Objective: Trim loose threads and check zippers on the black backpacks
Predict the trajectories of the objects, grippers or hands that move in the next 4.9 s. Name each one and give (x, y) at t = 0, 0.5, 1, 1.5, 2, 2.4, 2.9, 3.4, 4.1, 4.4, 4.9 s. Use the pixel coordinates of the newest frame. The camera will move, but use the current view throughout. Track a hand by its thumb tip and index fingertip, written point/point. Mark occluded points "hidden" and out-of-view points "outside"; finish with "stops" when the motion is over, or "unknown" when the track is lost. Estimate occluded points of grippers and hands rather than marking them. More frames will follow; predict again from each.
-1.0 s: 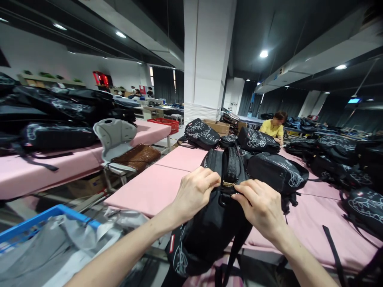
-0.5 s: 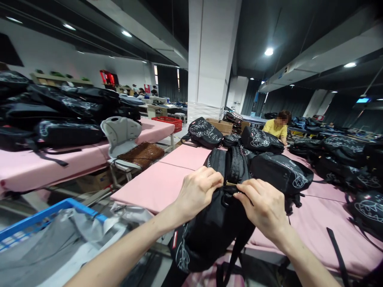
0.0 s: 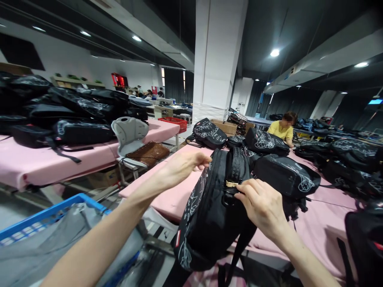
black backpack with white doodles: (215, 209) (221, 219) (229, 217) (237, 186) (232, 180) (234, 178) (234, 179) (232, 181) (237, 185) stops
small thread snips: (237, 190) (256, 205) (265, 170) (256, 183) (272, 176) (258, 180) (255, 189) (249, 192) (251, 178) (250, 179) (260, 180)
left hand: (211, 160)/(215, 168) (244, 169)/(232, 170) (243, 174)/(238, 186) (238, 176)/(239, 172) (238, 167)/(237, 167) (239, 164)/(241, 160) (234, 166)/(240, 166) (237, 170)/(236, 172) (240, 170)/(239, 174) (242, 171)/(239, 175) (242, 171)/(236, 186)
right hand: (239, 191)/(239, 192) (246, 206)/(249, 202) (265, 171)/(264, 170) (261, 187)/(254, 184) (260, 174)/(255, 172) (253, 178)/(247, 171) (254, 190)/(242, 180) (248, 193)/(239, 181) (255, 181)/(252, 179) (254, 182)/(250, 181) (259, 178)/(255, 178)

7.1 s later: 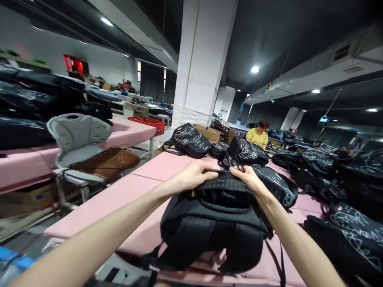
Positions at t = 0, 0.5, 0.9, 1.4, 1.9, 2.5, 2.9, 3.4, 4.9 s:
black backpack with white doodles: (214, 219) (215, 217) (217, 221) (219, 221) (219, 237) outside (198, 282) (200, 277) (208, 251)
small thread snips: (239, 167) (248, 173) (248, 174) (264, 220) (275, 226) (238, 247) (234, 264) (232, 264) (246, 224)
left hand: (216, 179)/(211, 182) (217, 172)/(216, 171) (240, 221)/(218, 226) (232, 179)/(232, 183) (189, 231)/(187, 255) (201, 218)/(210, 229) (186, 239)/(200, 247) (184, 239)/(199, 247) (231, 197)/(225, 198)
right hand: (228, 171)/(233, 179) (238, 178)/(245, 184) (237, 178)/(244, 183) (254, 219)/(256, 228) (261, 238)/(265, 239) (230, 248)/(235, 250) (225, 262)/(231, 274) (225, 260)/(231, 274) (242, 223)/(232, 224)

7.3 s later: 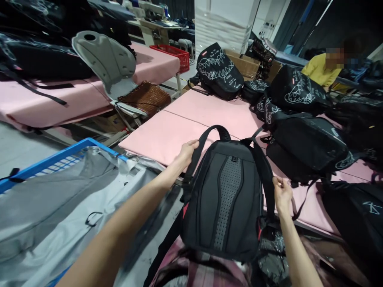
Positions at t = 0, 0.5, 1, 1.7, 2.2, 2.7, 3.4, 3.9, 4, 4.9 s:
black backpack with white doodles: (224, 198) (224, 201) (229, 199) (232, 196) (233, 194) (231, 196) (230, 194) stops
small thread snips: (280, 183) (249, 159) (254, 187) (254, 183) (264, 173) (253, 165) (247, 165) stops
left hand: (200, 142)/(205, 144) (238, 151)/(233, 155) (233, 161)/(232, 163) (243, 170)/(242, 173) (240, 170)/(239, 173) (237, 168)/(239, 171) (235, 168)/(238, 165) (237, 167)/(240, 164) (240, 164)/(241, 163) (239, 163)/(238, 165)
right hand: (274, 179)/(274, 177) (249, 162)/(243, 160) (250, 181)/(248, 186) (251, 179)/(246, 181) (262, 169)/(256, 166) (254, 167)/(254, 163) (248, 166)/(247, 167) (246, 166)/(246, 169) (247, 166)/(246, 169) (250, 169)/(249, 171)

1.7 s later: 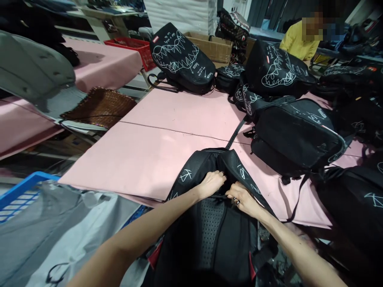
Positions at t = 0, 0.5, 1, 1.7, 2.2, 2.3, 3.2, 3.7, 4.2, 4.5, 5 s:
black backpack with white doodles: (209, 223) (210, 221) (209, 222) (208, 220) (208, 219) (207, 220) (210, 216) (211, 216) (209, 214) stops
small thread snips: (235, 200) (245, 185) (232, 175) (227, 176) (226, 176) (226, 176) (228, 178) (230, 177) (227, 177) stops
left hand: (223, 182)/(222, 184) (220, 182)/(220, 185) (216, 181)/(218, 183) (213, 181)/(216, 176) (215, 180)/(217, 176) (216, 178)/(217, 176) (217, 174)/(217, 176) (219, 175)/(218, 178) (216, 176)/(220, 176) (217, 176)/(219, 178) (216, 176)/(216, 179)
right hand: (231, 196)/(225, 199) (242, 181)/(235, 178) (235, 177)/(233, 172) (227, 177)/(227, 178) (226, 177)/(226, 181) (227, 176)/(226, 181) (231, 178)/(230, 181) (232, 179)/(230, 181) (229, 178)/(229, 180) stops

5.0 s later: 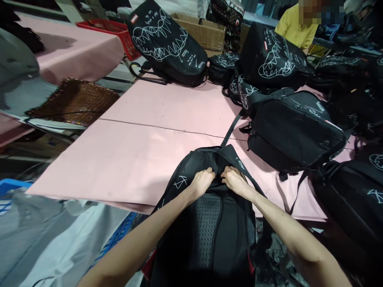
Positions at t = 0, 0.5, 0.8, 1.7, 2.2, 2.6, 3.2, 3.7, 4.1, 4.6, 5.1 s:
black backpack with white doodles: (205, 219) (205, 221) (204, 221) (207, 221) (206, 220) (206, 222) (203, 221) (204, 229) (213, 256) outside outside
small thread snips: (223, 179) (223, 179) (223, 179) (228, 178) (230, 181) (225, 180) (211, 176) (223, 176) (250, 211) (264, 236) (245, 217)
left hand: (212, 178)/(212, 181) (208, 178)/(211, 178) (207, 178)/(211, 178) (214, 180)/(216, 178) (210, 173)/(212, 176) (202, 175)/(204, 181) (200, 178)/(203, 183) (202, 187)/(202, 187) (212, 268)/(219, 269) outside (207, 278)/(209, 281)
right hand: (224, 180)/(223, 181) (222, 181)/(223, 180) (221, 181)/(223, 181) (226, 181)/(226, 180) (229, 182)/(226, 178) (228, 181)/(224, 178) (214, 175)/(213, 175) (222, 181)/(220, 175) (252, 217)/(249, 209) (271, 238)/(263, 229) (240, 220)/(235, 216)

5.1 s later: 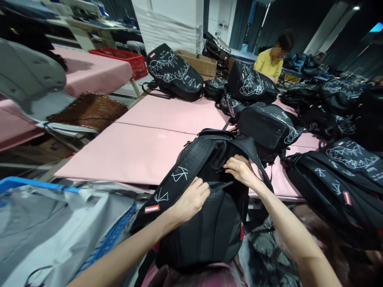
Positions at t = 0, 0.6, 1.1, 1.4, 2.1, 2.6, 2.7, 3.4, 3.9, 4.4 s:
black backpack with white doodles: (205, 203) (202, 205) (203, 200) (205, 203) (206, 203) (204, 208) (202, 208) (197, 207) (195, 193) (197, 189)
small thread snips: (228, 167) (225, 166) (231, 171) (232, 187) (235, 188) (229, 185) (227, 184) (216, 181) (229, 165) (206, 213)
left hand: (206, 192)/(207, 198) (205, 193)/(206, 199) (205, 198)/(211, 195) (207, 210)/(213, 205) (210, 207)/(216, 203) (203, 187)/(203, 192) (202, 185)/(204, 190) (196, 183)/(196, 188) (185, 198)/(186, 199) (168, 196)/(174, 193)
right hand: (225, 169)/(223, 168) (225, 169)/(221, 167) (227, 177)/(224, 174) (229, 193)/(227, 189) (233, 191)/(231, 187) (226, 188)/(224, 185) (225, 187)/(223, 185) (212, 184)/(212, 183) (224, 169)/(224, 165) (201, 213)/(196, 213)

